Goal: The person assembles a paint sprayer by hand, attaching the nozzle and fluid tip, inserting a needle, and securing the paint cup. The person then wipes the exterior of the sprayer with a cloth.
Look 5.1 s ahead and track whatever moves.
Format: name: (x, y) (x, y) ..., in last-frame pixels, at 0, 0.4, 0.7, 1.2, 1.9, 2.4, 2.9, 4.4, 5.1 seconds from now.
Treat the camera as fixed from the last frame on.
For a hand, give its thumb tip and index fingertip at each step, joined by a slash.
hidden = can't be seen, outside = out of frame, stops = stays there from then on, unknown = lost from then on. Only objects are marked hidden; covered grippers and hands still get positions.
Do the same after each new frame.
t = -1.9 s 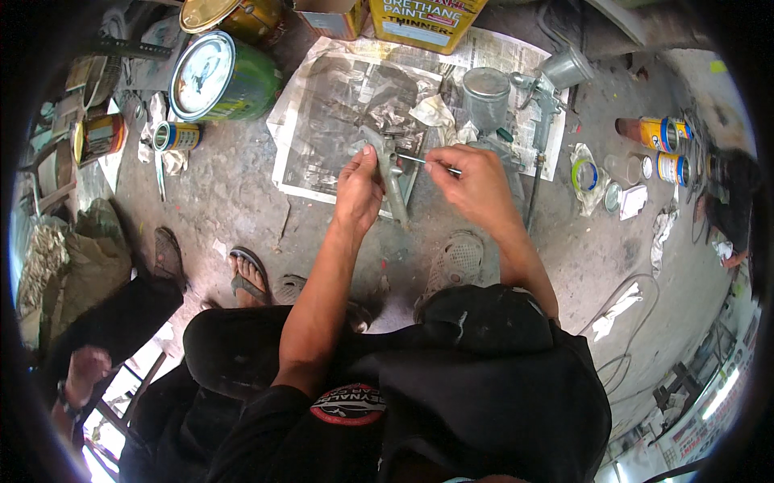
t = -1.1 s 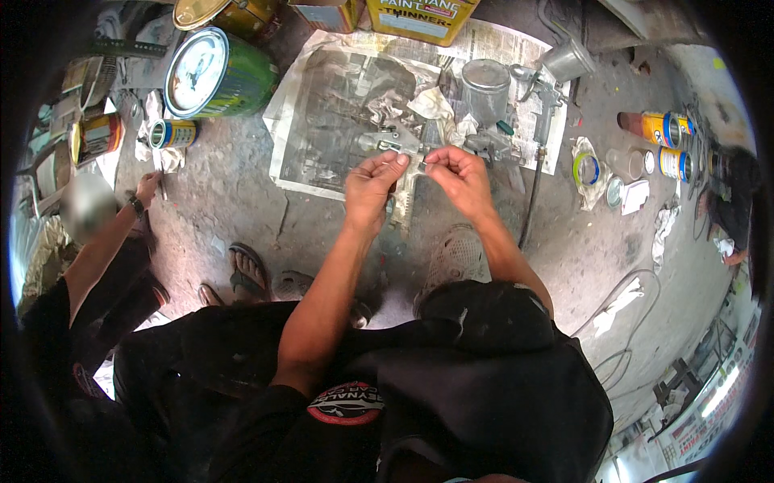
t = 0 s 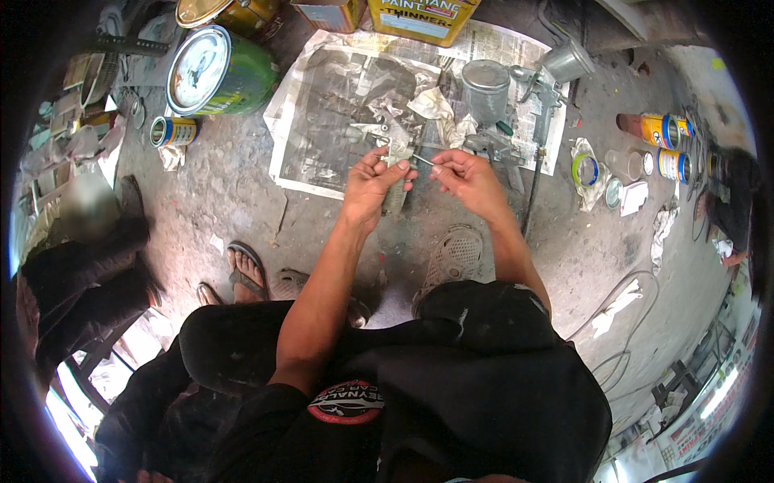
thin metal fluid needle: (428, 162) (417, 160) (412, 163) (413, 166) (415, 169) (422, 164) (420, 166) (420, 159) (420, 157)
left hand: (406, 163)/(392, 149) (384, 151)/(389, 152) (382, 151)/(393, 158) (403, 167)/(400, 158) (401, 166)/(391, 156) (410, 171)/(399, 156) stops
right hand: (435, 169)/(432, 163) (429, 169)/(425, 162) (424, 170)/(424, 163) (419, 166)/(422, 160) (423, 168)/(424, 163) (430, 157)/(416, 151) (422, 171)/(417, 163) (422, 163)/(419, 152) (418, 168)/(418, 151)

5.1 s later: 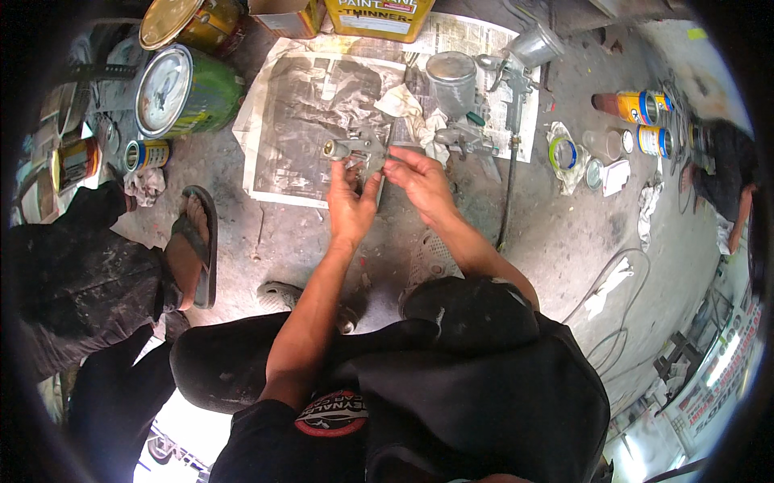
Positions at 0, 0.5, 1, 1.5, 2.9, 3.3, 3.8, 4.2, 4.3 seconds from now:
bare gray spray gun body: (373, 158) (376, 156) (376, 160) (307, 164) (322, 172) stops
thin metal fluid needle: (389, 157) (392, 157) (395, 160) (398, 170) (383, 174) stops
silver spray gun with paint cup: (456, 116) (456, 116) (456, 116) (456, 116) (472, 112) (431, 133) stops
left hand: (376, 175)/(357, 155) (381, 175)/(361, 156) (381, 176)/(362, 158) (307, 164)/(295, 158) (354, 168)/(334, 154) (425, 179)/(417, 166) (423, 184)/(413, 166) (434, 191)/(423, 169) (436, 191)/(423, 169)
right hand: (389, 168)/(388, 151) (392, 167)/(394, 153) (393, 166)/(391, 150) (422, 171)/(416, 166) (493, 120)/(482, 115) (452, 136)/(442, 138) (451, 142)/(438, 138) (456, 139)/(443, 138) (457, 139)/(443, 137)

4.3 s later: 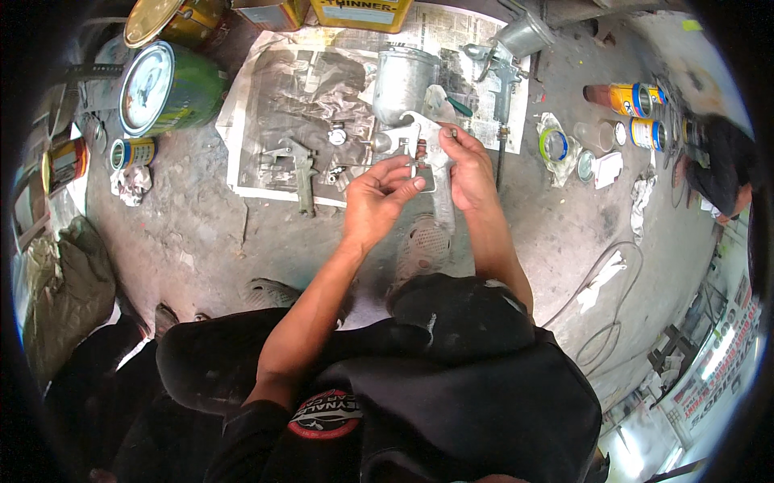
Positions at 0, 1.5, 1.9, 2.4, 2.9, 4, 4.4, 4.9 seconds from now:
silver spray gun with paint cup: (418, 123) (415, 122) (428, 125) (442, 127) (382, 142) (296, 150) (343, 175) (348, 154)
left hand: (420, 183)/(408, 160) (411, 177)/(403, 160) (402, 197)/(417, 164) (608, 337)/(622, 298) (388, 117)/(360, 93) (279, 122)/(268, 103) (359, 163)/(344, 132) (338, 139)/(312, 130)
right hand: (442, 129)/(428, 127) (436, 128)/(424, 126) (441, 132)/(432, 130) (458, 128)/(448, 123) (409, 149)/(396, 147) (451, 113)/(455, 104) (397, 127)/(405, 110) (435, 77)/(434, 77)

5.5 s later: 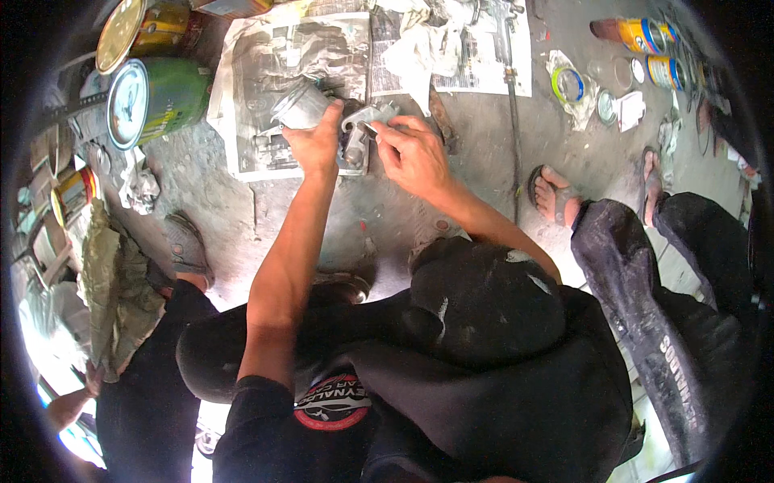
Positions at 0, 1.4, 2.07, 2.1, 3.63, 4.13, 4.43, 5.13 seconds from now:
silver spray gun with paint cup: (345, 117) (373, 57) (395, 49) stops
small green-handled screwdriver: (379, 129) (402, 75) stops
left hand: (338, 105)/(300, 110) (352, 58)/(287, 65) (375, 74)/(359, 62) (375, 71)/(359, 55) (379, 66)/(384, 57) stops
right hand: (383, 143)/(376, 127) (402, 90)/(402, 83) (397, 88)/(397, 76) (397, 87)/(397, 76) (393, 84)/(390, 74) (390, 88)/(389, 77) (394, 79)/(393, 69) (392, 81)/(390, 72)

